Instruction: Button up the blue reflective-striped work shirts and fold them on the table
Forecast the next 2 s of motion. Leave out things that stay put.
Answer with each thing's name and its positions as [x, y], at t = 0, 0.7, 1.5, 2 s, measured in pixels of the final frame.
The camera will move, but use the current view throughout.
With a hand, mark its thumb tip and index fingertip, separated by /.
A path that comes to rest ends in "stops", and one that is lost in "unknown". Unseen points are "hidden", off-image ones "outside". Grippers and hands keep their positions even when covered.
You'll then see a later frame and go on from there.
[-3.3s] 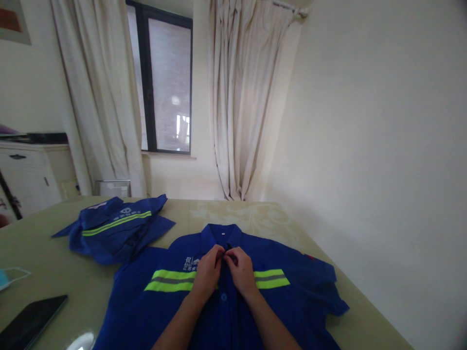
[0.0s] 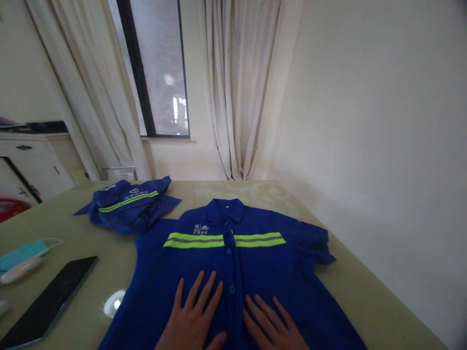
blue work shirt with wide reflective stripe: [231, 277] [238, 260] [248, 260] [248, 255]
left hand: [216, 327]/[222, 287] [244, 297]/[244, 261] [171, 235]/[165, 230] [182, 216]/[178, 210]
right hand: [251, 349]/[241, 307] [244, 240]/[242, 239] [253, 252]/[251, 235] [241, 255]/[244, 235]

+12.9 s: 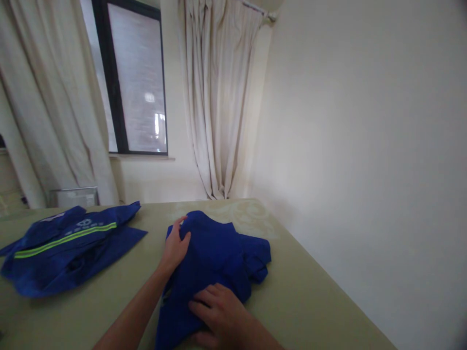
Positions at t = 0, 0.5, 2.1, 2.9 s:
blue work shirt with wide reflective stripe: [212, 264] [205, 264] [245, 227] [245, 227]
blue work shirt with narrow reflective stripe: [69, 249] [69, 249] [196, 297] [200, 310]
left hand: [188, 230]/[186, 216] [187, 255]/[181, 242] unknown
right hand: [190, 347]/[188, 307] [180, 346]/[184, 294] [222, 268]/[221, 250] [220, 265]/[219, 241]

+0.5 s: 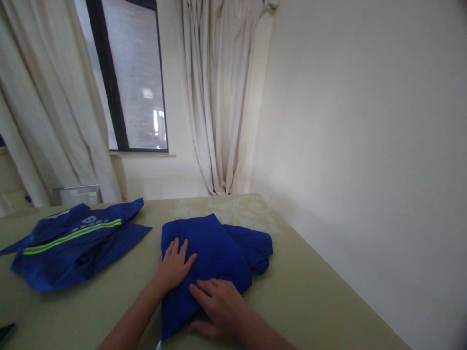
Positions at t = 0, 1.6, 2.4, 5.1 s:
blue work shirt with wide reflective stripe: [212, 261] [251, 218] stops
blue work shirt with narrow reflective stripe: [75, 244] [201, 292] [206, 305] [223, 292]
right hand: [188, 339]/[189, 289] [227, 264]/[225, 247] [225, 262]/[223, 238] [257, 278]/[258, 265]

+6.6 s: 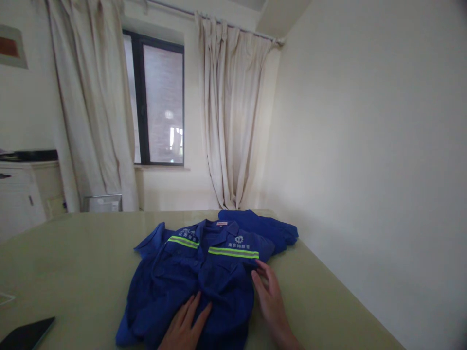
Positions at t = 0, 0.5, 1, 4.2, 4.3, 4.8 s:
blue work shirt with narrow reflective stripe: [201, 282] [193, 270] [204, 270] [205, 303] [202, 295] [197, 274]
left hand: [201, 343]/[210, 305] [185, 288]/[190, 280] [173, 273]/[179, 266] outside/[212, 339] outside/[216, 318] [183, 293]/[195, 290]
right hand: [256, 270]/[257, 260] [255, 234]/[262, 226] [266, 219]/[268, 215] outside/[220, 340] outside/[217, 319] [217, 285]/[212, 277]

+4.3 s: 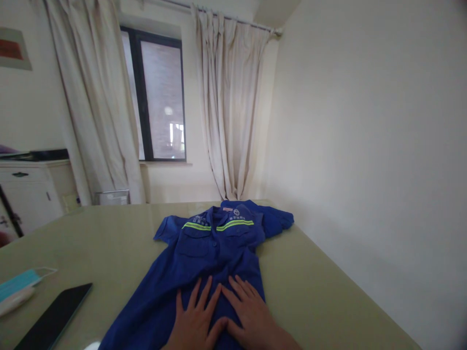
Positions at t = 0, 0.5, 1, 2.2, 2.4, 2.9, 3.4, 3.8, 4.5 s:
blue work shirt with narrow reflective stripe: [208, 269] [203, 254] [203, 255] [203, 254] [202, 253] [204, 253] [203, 253] [201, 252] [204, 249]
left hand: [224, 319]/[221, 287] [192, 269]/[202, 267] [204, 300]/[209, 278] [216, 279]/[216, 286] [213, 277]/[213, 279] [214, 278]/[217, 276] [214, 276]/[217, 277] [208, 274]/[213, 276] [209, 266]/[213, 265]
right hand: [225, 325]/[221, 287] [221, 262]/[216, 256] [208, 308]/[208, 289] [213, 272]/[219, 269] [211, 279]/[218, 272] [218, 261]/[218, 263] [218, 269]/[220, 266] [217, 271]/[213, 269] [216, 268]/[212, 266]

